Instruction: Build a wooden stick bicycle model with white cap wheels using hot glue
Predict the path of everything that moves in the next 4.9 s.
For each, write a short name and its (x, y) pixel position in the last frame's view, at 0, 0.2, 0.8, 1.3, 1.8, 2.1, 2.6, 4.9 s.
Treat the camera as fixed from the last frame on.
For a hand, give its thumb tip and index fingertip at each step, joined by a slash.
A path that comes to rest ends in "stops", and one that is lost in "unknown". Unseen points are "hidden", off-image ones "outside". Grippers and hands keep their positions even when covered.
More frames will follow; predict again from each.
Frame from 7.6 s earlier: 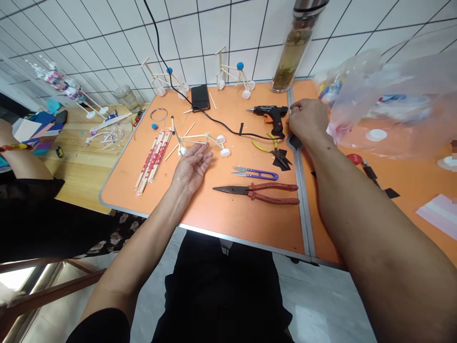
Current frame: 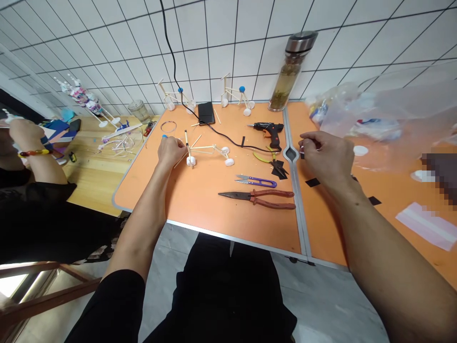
long wooden stick: (189, 150) (189, 150) (187, 147) (184, 146) (183, 145) (183, 143) stops
left hand: (183, 151)/(183, 152) (183, 150)/(183, 152) (181, 150)/(181, 152) (179, 149)/(180, 151) (179, 148)/(179, 151) (177, 146)/(178, 147) (183, 139)/(182, 140) (186, 145)/(188, 144)
right hand: (307, 140)/(299, 136) (307, 141)/(299, 137) (307, 142)/(299, 137) (306, 142)/(299, 137) (305, 143)/(298, 138) (306, 142)/(298, 138) (307, 143)/(299, 138) (299, 143)/(288, 141)

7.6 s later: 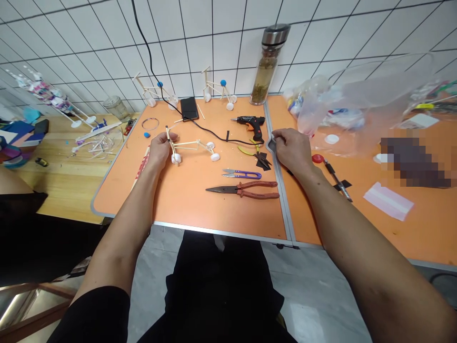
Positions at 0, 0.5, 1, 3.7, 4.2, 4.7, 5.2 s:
short wooden stick: (181, 120) (181, 120) (181, 120) hidden (181, 118) (152, 114) (205, 142)
right hand: (277, 138)/(267, 135) (277, 139)/(267, 135) (276, 138)/(267, 136) (275, 139)/(267, 139) (276, 140)/(268, 138) (275, 139)/(267, 135) (268, 129)/(258, 123)

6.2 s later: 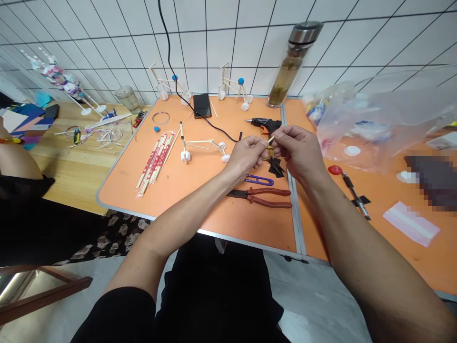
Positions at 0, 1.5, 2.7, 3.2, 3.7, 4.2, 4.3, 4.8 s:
red-handled needle-nose pliers: (252, 195) (252, 195) (252, 195) (252, 195) (252, 195) (254, 196) (253, 196) (272, 182)
short wooden stick: (271, 140) (273, 143) (266, 144) (261, 138) (253, 136) (259, 138) (259, 138) (256, 136)
left hand: (269, 139)/(267, 146) (272, 145)/(271, 154) (265, 145)/(267, 150) (261, 139)/(262, 141) (254, 138)/(254, 134) (263, 140)/(261, 138) (262, 139)/(261, 139) (260, 133)/(257, 139)
right hand: (267, 133)/(273, 138) (270, 134)/(276, 140) (264, 137)/(270, 140) (263, 145)/(269, 147) (259, 188)/(265, 188) (260, 197)/(263, 196) (260, 194)/(264, 196) (280, 190)/(282, 188)

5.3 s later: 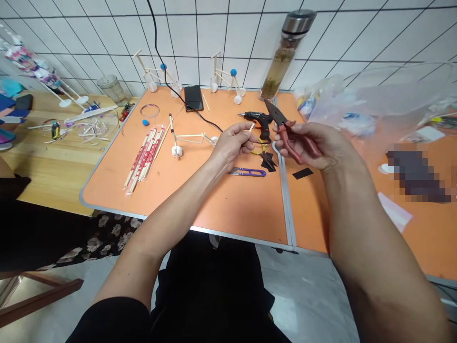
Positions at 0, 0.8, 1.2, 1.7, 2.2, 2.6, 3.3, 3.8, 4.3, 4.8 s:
red-handled needle-nose pliers: (285, 129) (278, 117) (291, 111) (288, 111) (275, 120) (263, 128) (261, 132) (261, 134) stops
short wooden stick: (252, 128) (261, 141) (264, 137) (260, 138) (255, 128) (248, 121) (248, 128) (246, 131) stops
left hand: (250, 133)/(253, 128) (262, 141)/(259, 148) (256, 142)/(258, 146) (254, 136)/(256, 142) (253, 130)/(255, 133) (247, 123)/(250, 123) (247, 126)/(247, 131) (248, 124)/(247, 130) (247, 129)/(247, 133) (249, 130)/(247, 134)
right hand: (284, 137)/(280, 131) (256, 141)/(263, 130) (264, 134)/(274, 122) (260, 134)/(271, 123) (262, 130)/(261, 133) (259, 143)/(261, 148) (265, 147)/(268, 151) (262, 148)/(269, 152) stops

